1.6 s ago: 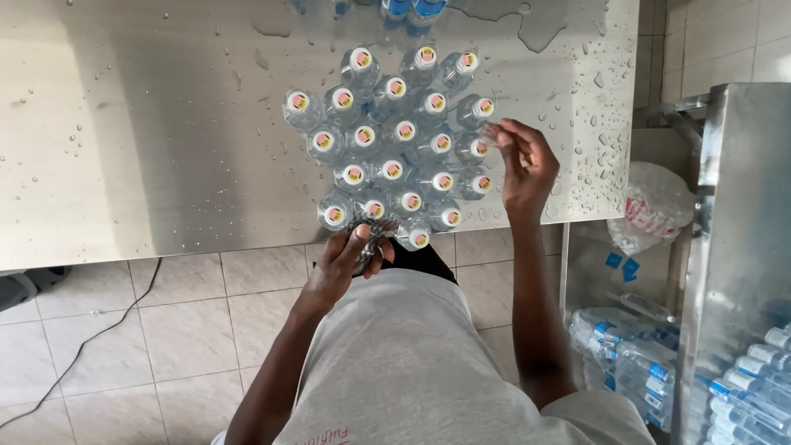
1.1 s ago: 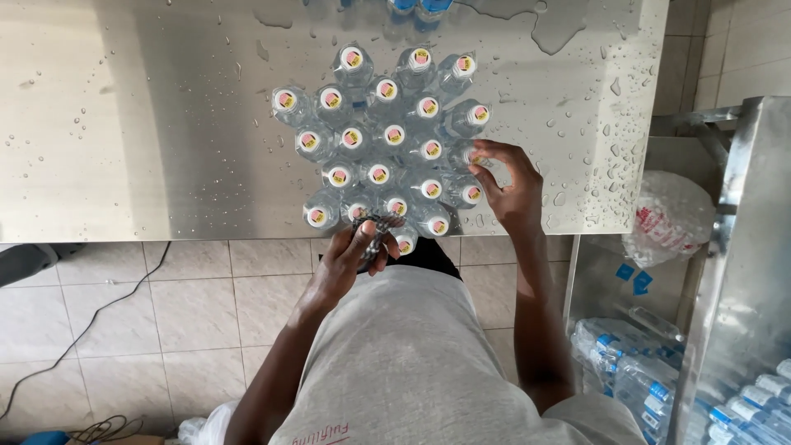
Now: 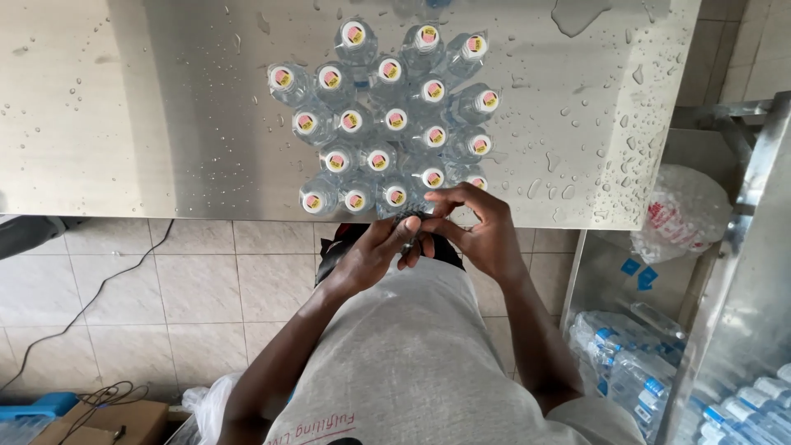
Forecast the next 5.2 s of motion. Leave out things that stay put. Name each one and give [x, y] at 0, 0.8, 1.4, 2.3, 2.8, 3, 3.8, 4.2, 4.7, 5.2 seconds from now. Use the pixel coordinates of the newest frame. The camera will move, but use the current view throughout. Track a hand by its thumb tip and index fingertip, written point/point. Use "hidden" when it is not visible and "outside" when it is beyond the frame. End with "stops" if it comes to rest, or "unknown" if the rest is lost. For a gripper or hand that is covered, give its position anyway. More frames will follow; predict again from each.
bunch of clear printed cap seals: [413, 230] [361, 224] [360, 223] [303, 227] [278, 223] [294, 225] [303, 235] [304, 237] [249, 209] [257, 206]
clear plastic cap seal: hidden hidden hidden hidden hidden hidden hidden [309, 225] [302, 169] [296, 164]
left hand: [410, 218]/[435, 232] [354, 211]/[385, 209] [356, 209]/[392, 213] [290, 214]/[333, 210] [264, 209]/[311, 210] [282, 211]/[325, 203] [293, 214]/[343, 235] [293, 225]/[332, 244] [231, 197]/[286, 213] [238, 198]/[284, 182]
right hand: [422, 228]/[428, 197] [434, 187]/[426, 176] [420, 194]/[428, 162] [369, 156]/[364, 138] [355, 172]/[361, 171] [363, 175]/[377, 155] [304, 242]/[295, 191] [316, 222]/[308, 194] [318, 153]/[315, 131] [316, 153]/[309, 133]

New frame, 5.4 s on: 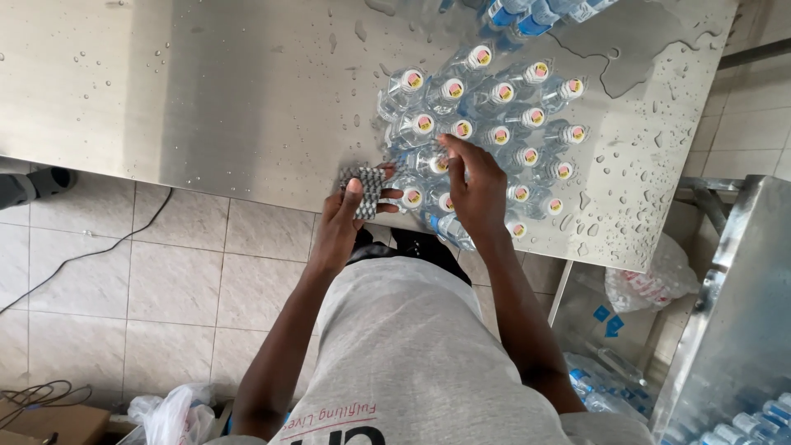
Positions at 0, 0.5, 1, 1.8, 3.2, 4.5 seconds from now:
bunch of clear printed cap seals: [363, 190] [352, 196] [349, 194] [371, 207] [371, 211] [411, 251]
left hand: [353, 179]/[389, 169] [342, 182]/[381, 174] [338, 181]/[377, 176] [360, 195]/[400, 201] [362, 203]/[395, 190] [415, 252]/[419, 280]
right hand: [455, 154]/[441, 137] [445, 153]/[437, 135] [435, 176]/[446, 172] [428, 180]/[426, 155] [410, 206]/[407, 194] [427, 263]/[437, 241]

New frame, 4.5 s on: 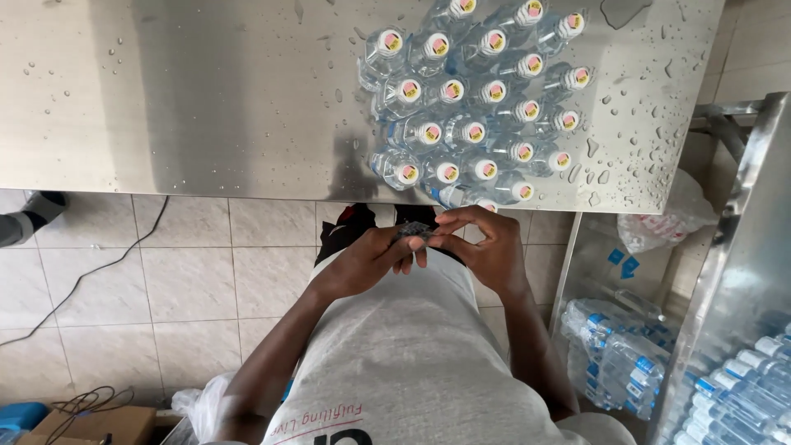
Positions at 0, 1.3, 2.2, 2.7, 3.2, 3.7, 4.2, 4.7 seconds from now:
bunch of clear printed cap seals: [413, 232] [391, 212] [421, 224] [424, 219] [421, 218] [425, 227] [448, 243] [476, 240]
clear plastic cap seal: [431, 231] [449, 173] stops
clear plastic cap seal: hidden hidden [434, 220] [492, 162] [486, 169] stops
clear plastic cap seal: hidden hidden hidden hidden hidden hidden [468, 246] [551, 189]
left hand: [417, 233]/[425, 261] [387, 205]/[406, 230] [425, 219]/[436, 253] [422, 215]/[440, 236] [419, 213]/[441, 238] [424, 219]/[440, 251] [449, 242]/[458, 267] [477, 236]/[492, 237]
right hand: [431, 241]/[439, 218] [439, 186]/[456, 167] [436, 231]/[446, 207] [505, 151]/[505, 132] [480, 175]/[496, 169] [471, 195]/[493, 162] [469, 250]/[482, 228] [556, 185]/[556, 171]

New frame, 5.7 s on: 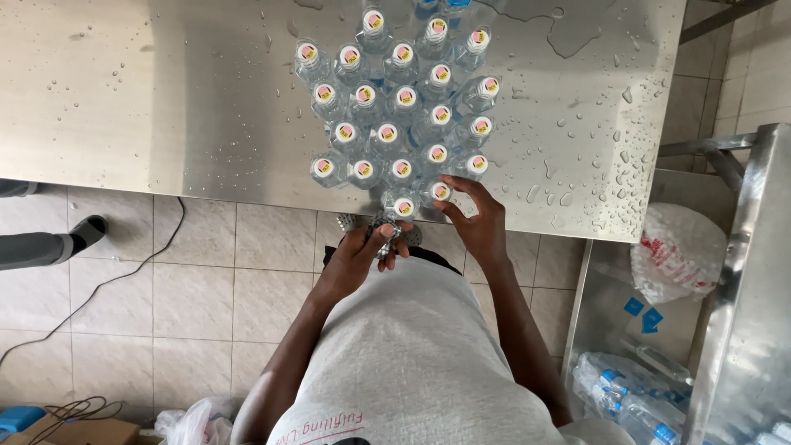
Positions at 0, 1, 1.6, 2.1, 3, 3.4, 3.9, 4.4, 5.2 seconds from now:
bunch of clear printed cap seals: [391, 235] [411, 237] [409, 226] [399, 227] [410, 234] [399, 233] [420, 239] [425, 236] [433, 249]
clear plastic cap seal: hidden hidden [433, 218] [483, 148] [476, 161] stops
left hand: [388, 226]/[410, 225] [421, 228]/[433, 256] [414, 221]/[420, 257] [398, 220]/[422, 226] [416, 221]/[429, 256] [397, 221]/[423, 233] [423, 231]/[438, 256] [426, 226]/[432, 265] [428, 247]/[436, 277]
right hand: [434, 202]/[446, 177] [418, 241]/[423, 217] [442, 220]/[448, 195] [493, 148]/[488, 132] [471, 166]/[484, 152] [483, 176]/[486, 168] [426, 242]/[430, 218] [442, 232]/[447, 208] [453, 264]/[464, 233]

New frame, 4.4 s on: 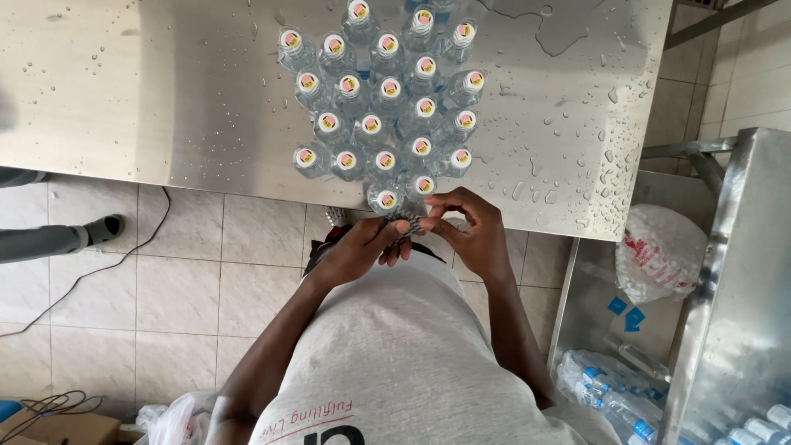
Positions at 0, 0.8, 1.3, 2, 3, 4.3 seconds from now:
bunch of clear printed cap seals: [405, 226] [414, 241] [441, 274] [419, 266] [368, 239] [373, 237]
clear plastic cap seal: hidden hidden [451, 275] [486, 147] [465, 140] hidden
left hand: [405, 216]/[411, 256] [409, 238]/[417, 268] [447, 273]/[442, 306] [421, 262]/[433, 295] [367, 231]/[381, 265] [368, 226]/[388, 264]
right hand: [423, 223]/[428, 199] [434, 256]/[445, 225] [449, 283]/[453, 263] [500, 147]/[506, 125] [474, 143]/[475, 136] [446, 173]/[474, 143]

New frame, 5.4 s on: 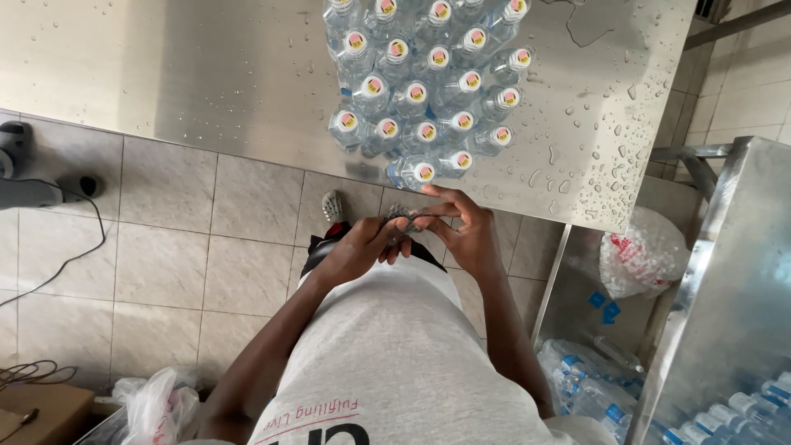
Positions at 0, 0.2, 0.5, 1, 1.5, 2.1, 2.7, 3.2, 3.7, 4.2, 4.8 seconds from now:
bunch of clear printed cap seals: [402, 221] [393, 218] [379, 209] [352, 199] [332, 193] [332, 211] [515, 357] outside outside outside outside
clear plastic cap seal: hidden [407, 214] [401, 204] [417, 165] [420, 166] [415, 165] hidden hidden hidden hidden hidden
left hand: [405, 216]/[413, 253] [396, 213]/[402, 250] [381, 206]/[387, 244] [352, 188]/[354, 237] [331, 182]/[343, 223] [333, 200]/[337, 241] [524, 350]/[507, 375] outside outside outside outside
right hand: [417, 218]/[422, 192] [411, 209]/[422, 199] [408, 203]/[421, 185] [425, 162]/[417, 146] [411, 175]/[422, 176] [407, 185]/[429, 183] [528, 361]/[537, 348] outside outside outside outside

